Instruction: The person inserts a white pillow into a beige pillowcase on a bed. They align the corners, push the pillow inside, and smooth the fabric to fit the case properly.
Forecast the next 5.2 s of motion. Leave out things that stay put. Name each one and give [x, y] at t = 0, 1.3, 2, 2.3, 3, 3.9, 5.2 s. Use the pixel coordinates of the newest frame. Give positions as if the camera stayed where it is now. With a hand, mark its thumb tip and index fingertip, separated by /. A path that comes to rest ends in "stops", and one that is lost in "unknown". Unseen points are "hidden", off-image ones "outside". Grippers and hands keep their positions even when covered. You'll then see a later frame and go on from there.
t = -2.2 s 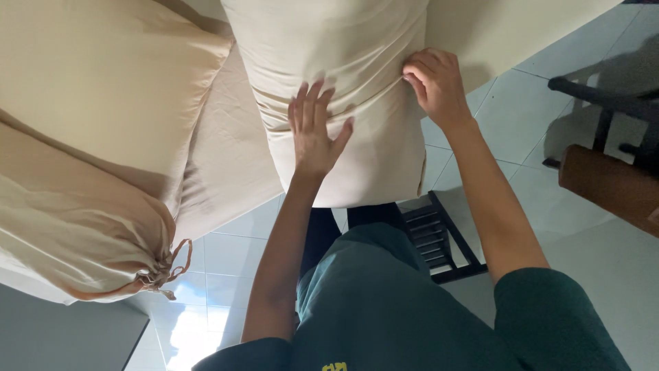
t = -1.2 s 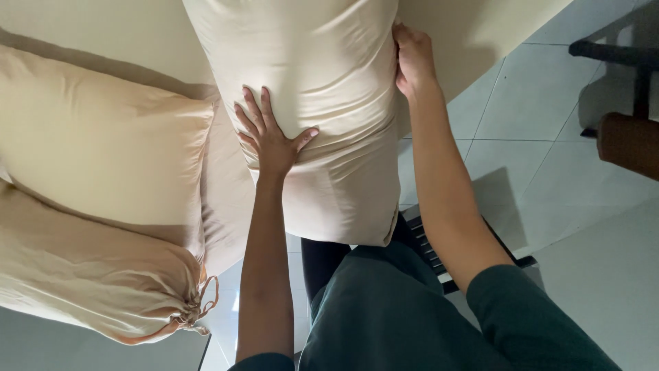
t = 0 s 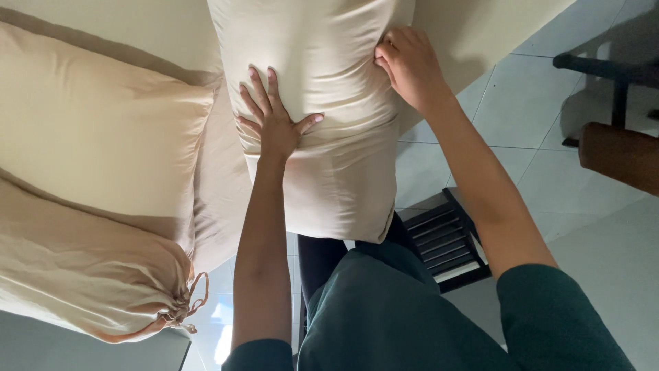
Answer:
white pillow in beige pillowcase: [314, 82] [299, 88] [270, 137] [281, 135] [280, 136] [283, 166] [295, 175]
left hand: [326, 118]/[269, 73] [308, 136]/[264, 105] [274, 165]/[251, 150] [283, 158]/[280, 155] [285, 163]/[283, 159] [306, 222]/[293, 211] [302, 194]/[301, 191]
right hand: [377, 58]/[383, 59] [364, 136]/[368, 146] [286, 130]/[262, 108] [292, 106]/[293, 113] [314, 179]/[310, 157] [323, 201]/[318, 180] [340, 208]/[340, 199]

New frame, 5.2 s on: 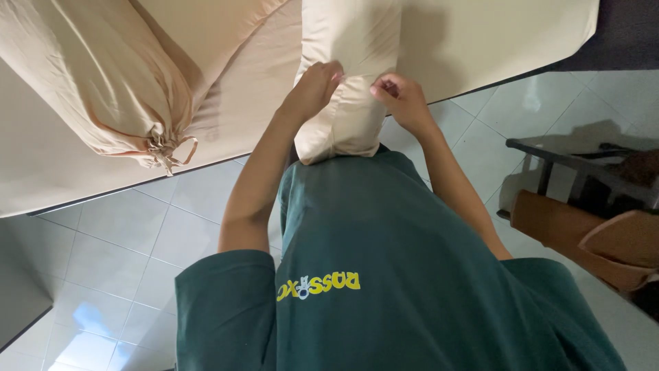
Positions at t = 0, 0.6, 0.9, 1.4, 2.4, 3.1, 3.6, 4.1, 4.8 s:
white pillow in beige pillowcase: [350, 52] [348, 61] [350, 63] [345, 69] [367, 53] [362, 27] [376, 32] [407, 38] [411, 40]
left hand: [339, 81]/[339, 80] [336, 104]/[332, 101] [338, 102]/[337, 105] [324, 144]/[317, 136] [371, 126]/[343, 62] [344, 98]/[307, 60] [359, 93]/[332, 41] [400, 135]/[421, 122] [348, 125]/[342, 141]
right hand: [374, 94]/[374, 91] [357, 94]/[353, 86] [361, 99]/[351, 96] [361, 122]/[358, 108] [395, 87]/[391, 80] [393, 98]/[399, 85] [386, 104]/[381, 113] [449, 112]/[436, 119] [383, 99]/[388, 100]

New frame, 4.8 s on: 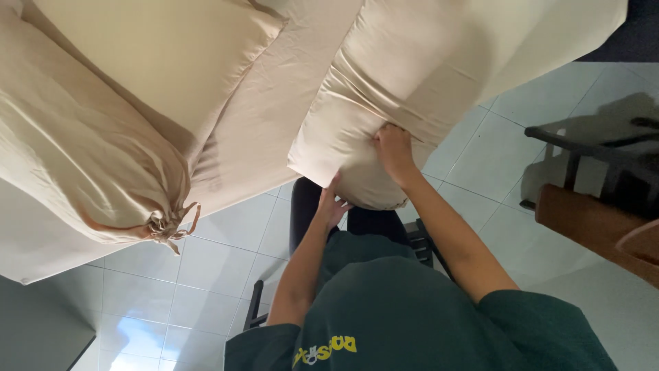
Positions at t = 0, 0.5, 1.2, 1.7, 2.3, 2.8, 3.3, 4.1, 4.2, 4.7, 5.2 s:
white pillow in beige pillowcase: [396, 72] [393, 65] [412, 54] [405, 60] [387, 60] [388, 69] [388, 86] [378, 85] [380, 86] [387, 76] [386, 71]
left hand: [338, 170]/[335, 178] [311, 131]/[306, 132] [291, 133]/[296, 137] [308, 90]/[284, 75] [315, 139]/[309, 147] [308, 156]/[308, 161] [326, 190]/[319, 207] [278, 149]/[287, 164] [279, 146]/[285, 161] [265, 97]/[270, 108] [238, 109]/[249, 123]
right hand: [372, 142]/[377, 141] [358, 107]/[361, 108] [366, 100]/[364, 94] [312, 219]/[310, 218] [428, 46]/[432, 15] [415, 58]/[430, 24] [423, 50]/[432, 26] [428, 55]/[443, 27] [422, 60]/[439, 30] [420, 63]/[435, 32] [415, 71]/[430, 41]

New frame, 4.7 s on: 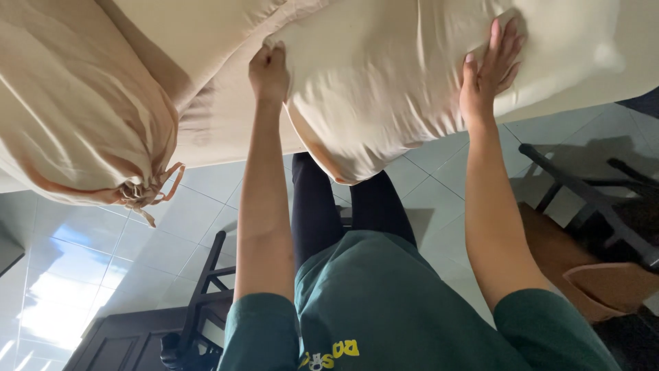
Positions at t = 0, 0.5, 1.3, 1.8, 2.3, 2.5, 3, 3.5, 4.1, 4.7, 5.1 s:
white pillow in beige pillowcase: [427, 62] [431, 56] [436, 53] [441, 52] [427, 39] [421, 52] [449, 52] [453, 49] [449, 10] [452, 16] [425, 38]
left hand: [276, 47]/[279, 62] [242, 56]/[254, 78] [290, 114]/[289, 130] [299, 64]/[295, 55] [384, 40]/[369, 2] [255, 141]/[256, 147] [284, 61]/[267, 33] [412, 57]/[405, 21] [513, 7]/outside outside outside
right hand: [468, 55]/[495, 23] [460, 64]/[485, 33] [335, 162]/[333, 166] [297, 100]/[281, 107] [496, 30]/[514, 0] [493, 42]/[512, 13] [301, 197]/[295, 194] outside [504, 10]/outside [567, 64]/[550, 59] [522, 76]/[495, 88]

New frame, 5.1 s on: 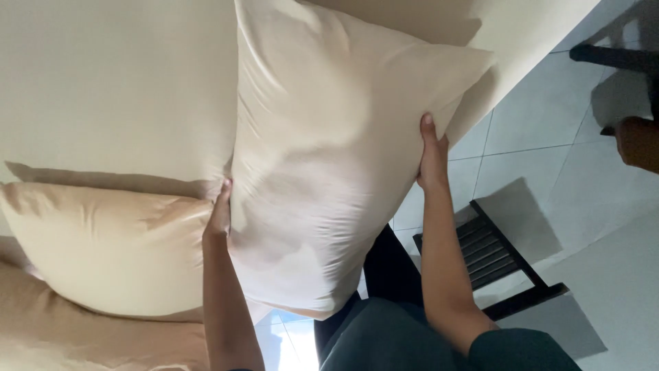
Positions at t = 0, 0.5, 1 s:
left hand: [228, 177]/[233, 180] [227, 200]/[221, 181] [331, 256]/[311, 240]
right hand: [429, 116]/[428, 118] [302, 241]/[286, 209] [397, 110]/[403, 95]

